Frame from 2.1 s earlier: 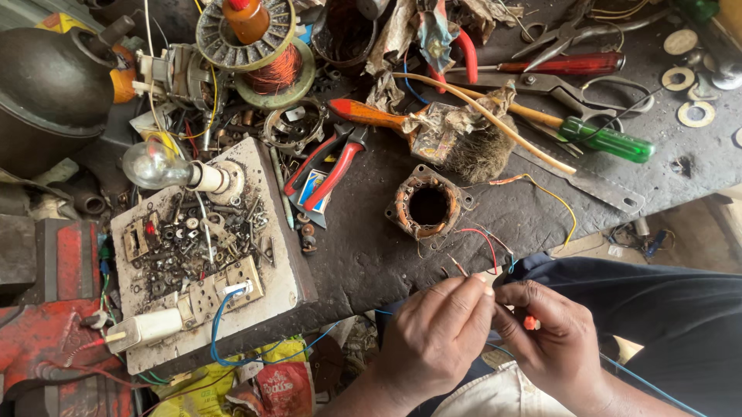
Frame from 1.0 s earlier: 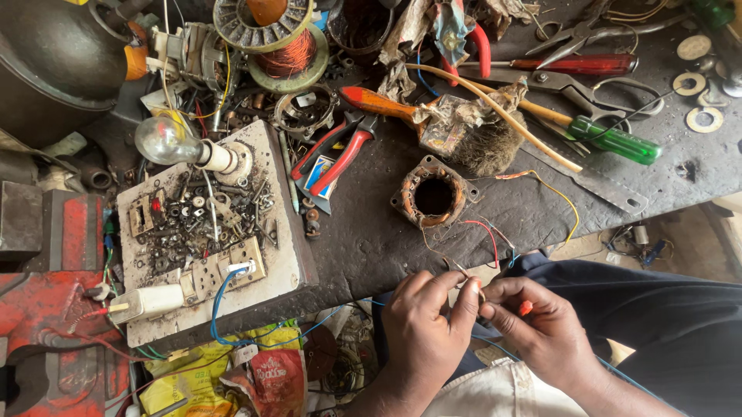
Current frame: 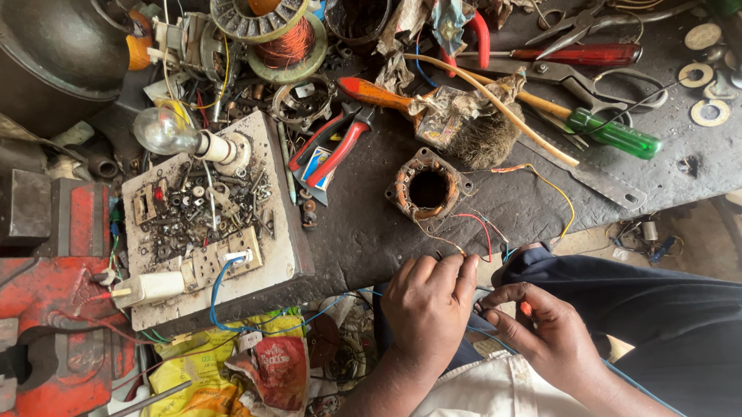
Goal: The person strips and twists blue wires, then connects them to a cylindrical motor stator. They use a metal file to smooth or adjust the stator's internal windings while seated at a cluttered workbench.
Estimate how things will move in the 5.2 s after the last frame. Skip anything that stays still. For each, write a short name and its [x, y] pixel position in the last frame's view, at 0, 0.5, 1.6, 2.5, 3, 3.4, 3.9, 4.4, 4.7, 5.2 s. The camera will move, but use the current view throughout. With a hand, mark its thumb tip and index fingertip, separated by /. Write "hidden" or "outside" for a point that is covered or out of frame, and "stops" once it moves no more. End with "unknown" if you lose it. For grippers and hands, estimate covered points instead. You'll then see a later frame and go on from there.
small orange-handled tool: [526, 308] [539, 309] [651, 19] stops
blue test lead wire: [319, 314] [319, 314] [319, 314] outside [515, 214] [400, 309] [505, 307] [353, 261] [415, 249] [432, 254]
blue test lead wire with red tape: [632, 378] [632, 378] [632, 378] outside [601, 358] outside outside [580, 361] [519, 318] [444, 293]
left hand: [475, 259]/[460, 261] [477, 264]/[462, 260] [541, 372]/[593, 336] [608, 394]/[623, 365] outside/[624, 388] [446, 408]/[463, 395] [521, 392]/[525, 364] [288, 320]/[283, 294] [351, 286]/[341, 271] [378, 279]/[368, 274]
right hand: [491, 319]/[491, 305] [506, 319]/[503, 303] outside outside [601, 373]/[623, 363] outside/[518, 390] [560, 372]/[575, 339] [601, 331]/[604, 307] [586, 323]/[588, 299] [485, 312]/[478, 290]

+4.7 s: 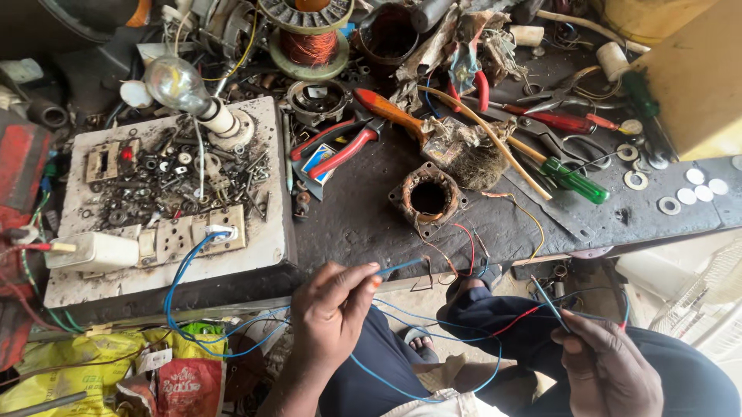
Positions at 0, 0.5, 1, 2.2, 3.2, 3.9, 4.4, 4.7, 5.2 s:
blue test lead wire: [388, 271] [407, 275] [409, 277] [391, 281] [399, 275] stops
blue test lead wire with red tape: [554, 310] [469, 295] [485, 290] [500, 334] [438, 318] [436, 319] [430, 313] stops
left hand: [376, 279]/[373, 263] [401, 278]/[393, 271] [404, 277]/[396, 270] [400, 281]/[398, 277] [404, 289]/[397, 290] [418, 284]/[411, 282] [410, 285]/[404, 284] unknown
right hand: [567, 335]/[570, 315] [487, 321]/[487, 299] [501, 315]/[502, 296] [520, 352]/[520, 337] [453, 341]/[449, 323] [451, 339]/[448, 323] [444, 330]/[440, 314] stops

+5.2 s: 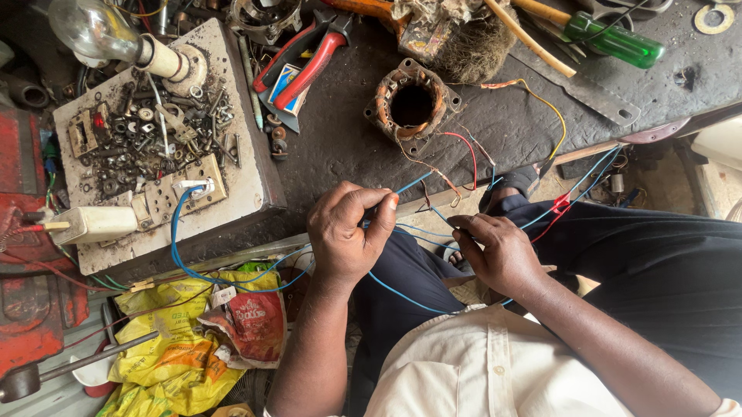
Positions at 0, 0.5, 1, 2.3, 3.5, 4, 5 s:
blue test lead wire with red tape: [445, 220] [446, 219] [446, 219] [464, 231] [516, 235] [546, 213] [565, 179]
right hand: [457, 235]/[453, 220] [458, 235]/[454, 220] [458, 236]/[454, 221] [479, 250]/[478, 237] [531, 253]/[530, 241] [562, 233]/[560, 223] [581, 197]/[579, 187]

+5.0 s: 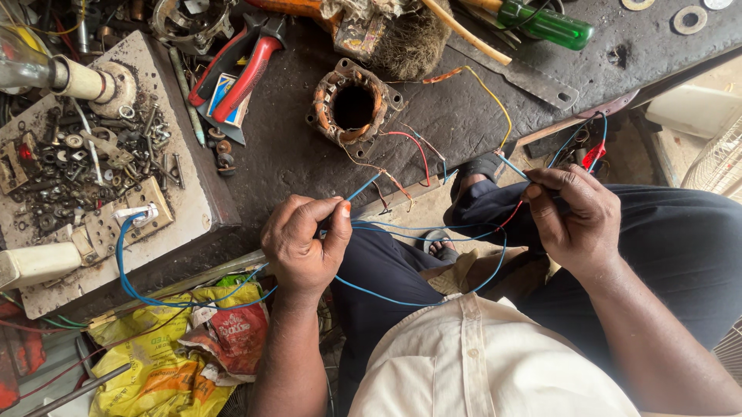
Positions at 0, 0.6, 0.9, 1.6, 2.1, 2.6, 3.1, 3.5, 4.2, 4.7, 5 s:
blue test lead wire: [358, 191] [358, 182] [363, 179] [361, 171] [368, 171] [371, 167] [374, 172] [373, 179] [368, 181] [366, 183] [363, 187]
blue test lead wire with red tape: [518, 170] [523, 162] [531, 157] [535, 151] [552, 161] [546, 166] [537, 162] [529, 167] [527, 160] stops
left hand: [347, 201]/[338, 203] [345, 192]/[336, 193] [351, 191]/[340, 193] [351, 184]/[342, 181] [354, 188]/[346, 184] [351, 187]/[343, 183] [356, 188]/[347, 188] [361, 192]/[351, 192] [357, 191]/[345, 196] [354, 192]/[344, 196] [348, 197]/[340, 199]
right hand: [536, 187]/[533, 177] [542, 185]/[541, 168] [547, 178]/[545, 164] [554, 169]/[550, 155] [563, 178]/[553, 155] [561, 190]/[552, 169] [561, 188]/[554, 169] [549, 185]/[544, 169] [546, 179]/[544, 163] stops

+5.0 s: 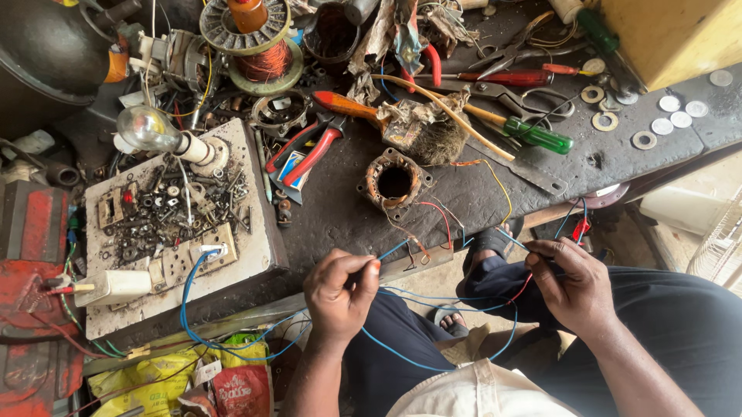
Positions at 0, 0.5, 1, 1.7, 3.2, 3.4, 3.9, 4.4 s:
blue test lead wire: [390, 253] [397, 225] [396, 224] [422, 221] [417, 219] stops
blue test lead wire with red tape: [518, 243] [514, 242] [515, 242] [514, 243] [515, 251] [514, 255] [511, 253] [510, 263]
left hand: [377, 260]/[371, 261] [386, 239]/[379, 239] [385, 238]/[380, 238] [411, 232]/[405, 233] stops
right hand: [534, 259]/[531, 245] [531, 258]/[527, 245] [530, 257]/[527, 245] [531, 258]/[527, 247] [532, 265]/[528, 253] [528, 269]/[527, 257] [530, 268]/[526, 255] [526, 273]/[523, 261]

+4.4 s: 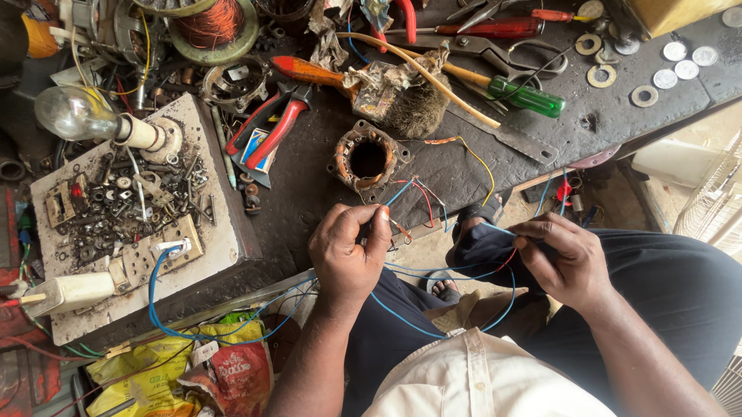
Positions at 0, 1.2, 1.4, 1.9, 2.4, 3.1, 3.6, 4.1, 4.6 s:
blue test lead wire: [395, 197] [396, 196] [396, 197] [399, 203] [378, 213] [375, 207] [368, 240] [367, 248] [367, 247]
blue test lead wire with red tape: [503, 231] [418, 254] stops
left hand: [386, 209]/[378, 211] [386, 209]/[378, 210] [385, 210]/[380, 212] [387, 216]/[381, 216] [369, 229]/[362, 229] [366, 223]/[361, 225] [357, 252]/[351, 254] [357, 261]/[349, 266] [357, 260]/[350, 264]
right hand: [520, 241]/[517, 229] [434, 270]/[430, 257] stops

